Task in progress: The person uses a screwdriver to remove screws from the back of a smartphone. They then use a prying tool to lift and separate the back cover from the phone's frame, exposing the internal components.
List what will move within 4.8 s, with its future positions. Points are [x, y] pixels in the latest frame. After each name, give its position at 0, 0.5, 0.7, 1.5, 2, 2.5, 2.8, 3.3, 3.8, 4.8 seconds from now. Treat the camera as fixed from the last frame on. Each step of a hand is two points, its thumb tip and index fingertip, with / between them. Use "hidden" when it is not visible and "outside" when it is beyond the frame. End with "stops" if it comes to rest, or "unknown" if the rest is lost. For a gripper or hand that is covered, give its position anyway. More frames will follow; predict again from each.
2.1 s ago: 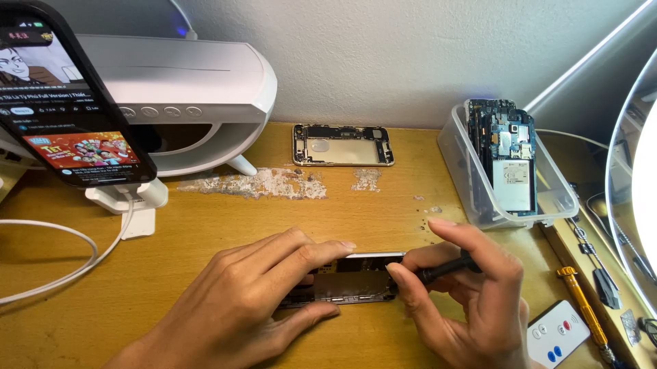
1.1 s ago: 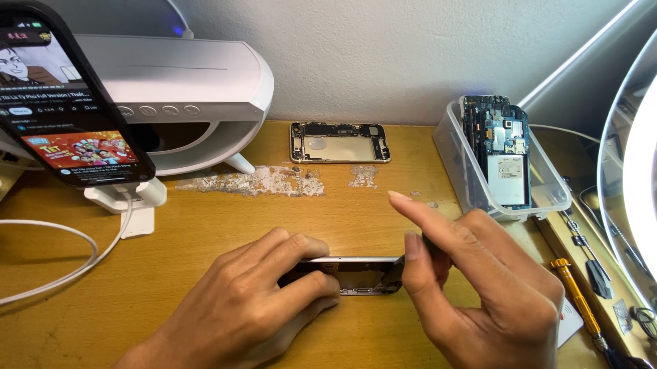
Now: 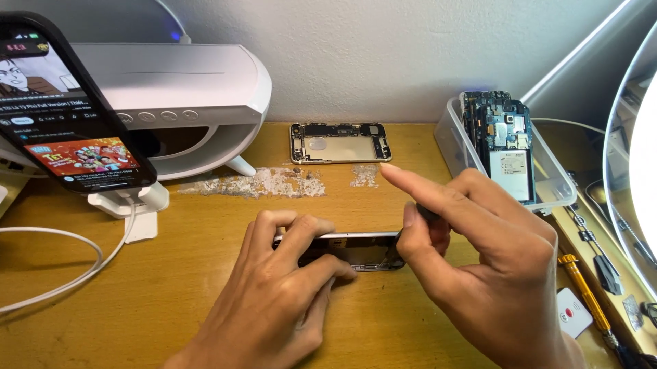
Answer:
black precision screwdriver: [424, 214] [433, 215] [430, 218] [441, 229] [447, 227] [430, 229] [431, 229] [434, 230] [431, 233] [450, 232]
left hand: [334, 278]/[351, 272] [321, 285]/[357, 273] [326, 278]/[360, 269] [327, 279]/[358, 271] [323, 284]/[369, 270] [330, 274]/[374, 287] [330, 274]/[374, 287] [330, 277]/[377, 290] [335, 275]/[370, 289] [338, 275]/[356, 287]
right hand: [409, 208]/[390, 163] [403, 205]/[409, 160] [418, 212]/[404, 165] [419, 212]/[407, 176] [417, 222]/[434, 179] [405, 228]/[410, 182] [404, 226]/[409, 182] [407, 226]/[415, 181] [401, 228]/[411, 187] [423, 213]/[439, 194]

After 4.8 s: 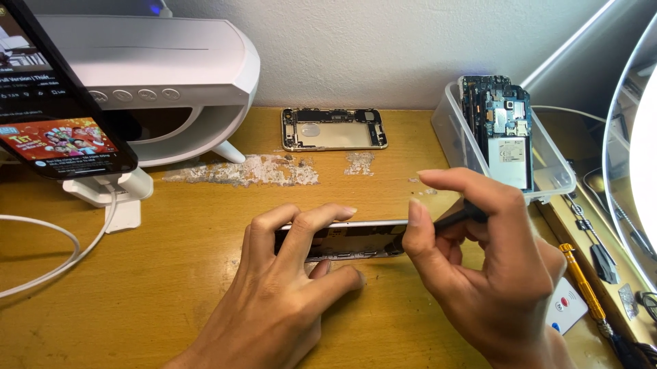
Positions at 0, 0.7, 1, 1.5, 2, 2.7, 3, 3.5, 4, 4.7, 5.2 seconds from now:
black precision screwdriver: [447, 220] [427, 224] [424, 222] [411, 206] [415, 213] [419, 208] [418, 210] [427, 219] [421, 223] [415, 229] [413, 229]
left hand: [329, 265]/[348, 278] [308, 269]/[332, 282] [311, 270]/[330, 284] [298, 273]/[332, 287] [299, 273]/[331, 287] [304, 275]/[334, 285] [303, 274]/[333, 287] [306, 271]/[337, 282] [330, 264]/[352, 274] [330, 270]/[356, 273] [327, 265]/[360, 273]
right hand: [418, 201]/[435, 181] [398, 211]/[417, 189] [394, 210]/[408, 180] [400, 201]/[384, 149] [389, 196]/[383, 153] [405, 202]/[382, 156] [406, 204]/[385, 156] [399, 212]/[411, 167] [393, 222]/[400, 172] [392, 238]/[396, 171] [389, 240]/[395, 172]

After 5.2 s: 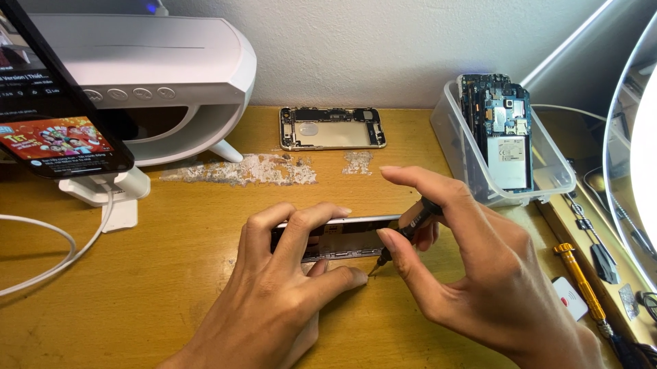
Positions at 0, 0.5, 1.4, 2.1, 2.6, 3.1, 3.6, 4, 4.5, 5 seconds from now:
black precision screwdriver: [409, 229] [408, 229] [408, 222] [407, 221] [396, 216] [396, 212] [399, 210] [394, 211] [423, 218] [410, 220]
left hand: [323, 264]/[356, 273] [323, 268]/[358, 277] [314, 261]/[340, 247] [307, 261]/[337, 255] [292, 273]/[337, 260] [287, 274]/[334, 263] [293, 272]/[335, 264] [297, 272]/[337, 262] [314, 263]/[341, 256] [310, 264]/[340, 254]
right hand: [385, 240]/[390, 171] [383, 239]/[391, 173] [380, 222]/[404, 170] [382, 219]/[404, 168] [368, 200]/[359, 156] [382, 205]/[365, 153] [378, 194]/[371, 147] [385, 205]/[374, 144] [393, 210]/[414, 161] [379, 216]/[397, 171]

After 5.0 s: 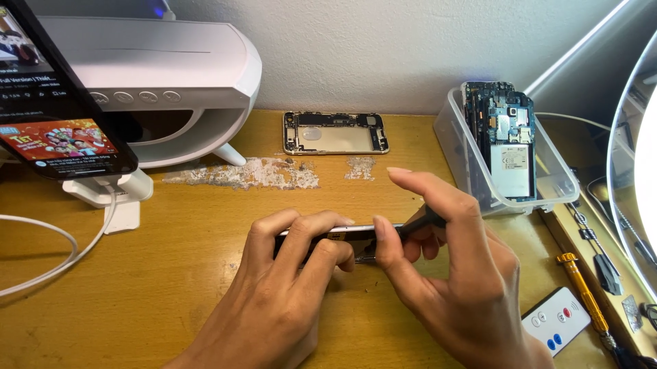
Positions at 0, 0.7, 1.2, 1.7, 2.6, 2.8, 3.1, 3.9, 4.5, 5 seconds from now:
smartphone screen panel: [347, 239] [339, 246] [339, 244] [338, 244] [346, 241] [346, 239] [346, 239] [332, 238] [332, 236] [343, 242]
black precision screwdriver: [414, 225] [420, 230] [417, 229] [417, 227] [400, 234] [397, 235] [393, 231] [368, 231] [357, 230] [375, 222]
left hand: [312, 268]/[343, 258] [335, 275]/[349, 275] [322, 272]/[362, 276] [323, 271]/[361, 283] [297, 268]/[333, 260] [296, 269]/[333, 262] [291, 271]/[332, 260] [290, 269]/[333, 259] [308, 265]/[343, 239] [291, 274]/[329, 266]
right hand: [382, 221]/[402, 176] [397, 221]/[402, 181] [395, 220]/[400, 180] [395, 219]/[400, 179] [371, 229]/[398, 187] [369, 230]/[392, 189] [365, 224]/[385, 186] [344, 209]/[342, 159] [343, 217]/[328, 161] [362, 206]/[343, 157]

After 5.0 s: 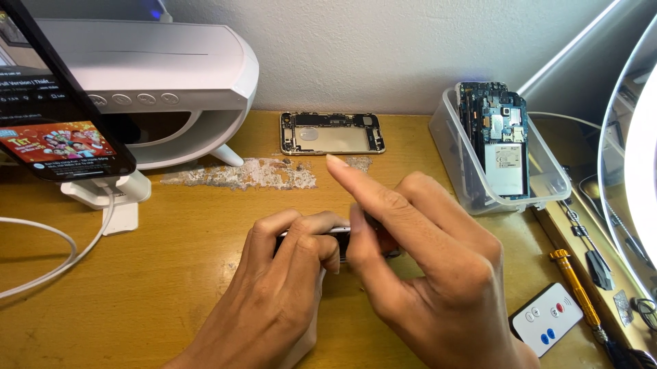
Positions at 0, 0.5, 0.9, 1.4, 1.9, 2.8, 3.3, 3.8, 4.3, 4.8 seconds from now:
smartphone screen panel: [341, 241] [339, 239] [346, 241] [339, 242] [338, 241] [336, 239] [343, 235] [337, 242] [310, 244] [309, 244]
black precision screwdriver: [372, 221] [371, 234] [406, 216] [413, 223] [410, 223] [419, 221] [392, 229] [376, 225] [335, 212] [345, 213]
left hand: [289, 273]/[327, 265] [307, 265]/[335, 255] [299, 266]/[330, 263] [319, 268]/[349, 275] [320, 269]/[359, 277] [323, 271]/[345, 270] [293, 265]/[336, 244] [282, 265]/[337, 233] [299, 265]/[314, 229] [303, 260]/[315, 217]
right hand: [358, 205]/[340, 158] [346, 224]/[342, 168] [373, 218]/[393, 160] [393, 216]/[397, 158] [385, 219]/[392, 161] [396, 209]/[409, 159] [366, 222]/[389, 177] [347, 212]/[350, 173] [310, 196]/[293, 149] [317, 198]/[315, 141]

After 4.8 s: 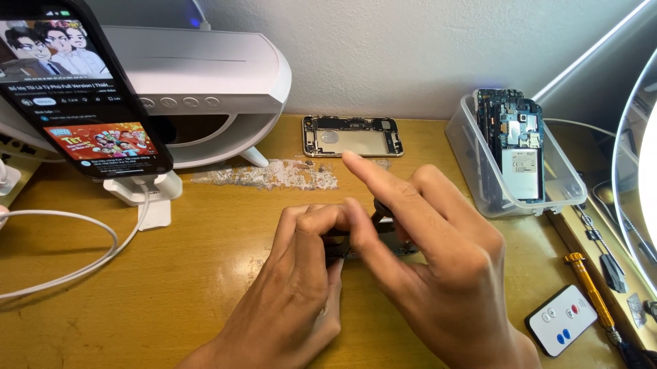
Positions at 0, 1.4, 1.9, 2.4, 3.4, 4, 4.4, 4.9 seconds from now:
smartphone screen panel: [340, 244] [360, 225] [357, 226] [358, 228] [355, 235] [355, 236] [352, 238] [326, 233]
black precision screwdriver: [382, 214] [396, 236] [394, 235] [396, 235] [390, 221] [394, 222] [388, 221] [350, 194]
left hand: [332, 259]/[347, 218] [328, 267]/[361, 262] [334, 274]/[357, 277] [332, 273]/[356, 275] [299, 280]/[345, 233] [302, 278]/[348, 231] [303, 275]/[350, 224] [316, 258]/[331, 202]
right hand: [354, 200]/[356, 146] [412, 194]/[386, 174] [404, 193]/[385, 177] [406, 192]/[389, 178] [374, 217]/[362, 186] [376, 217]/[364, 185] [367, 214]/[352, 181] [334, 200]/[321, 136]

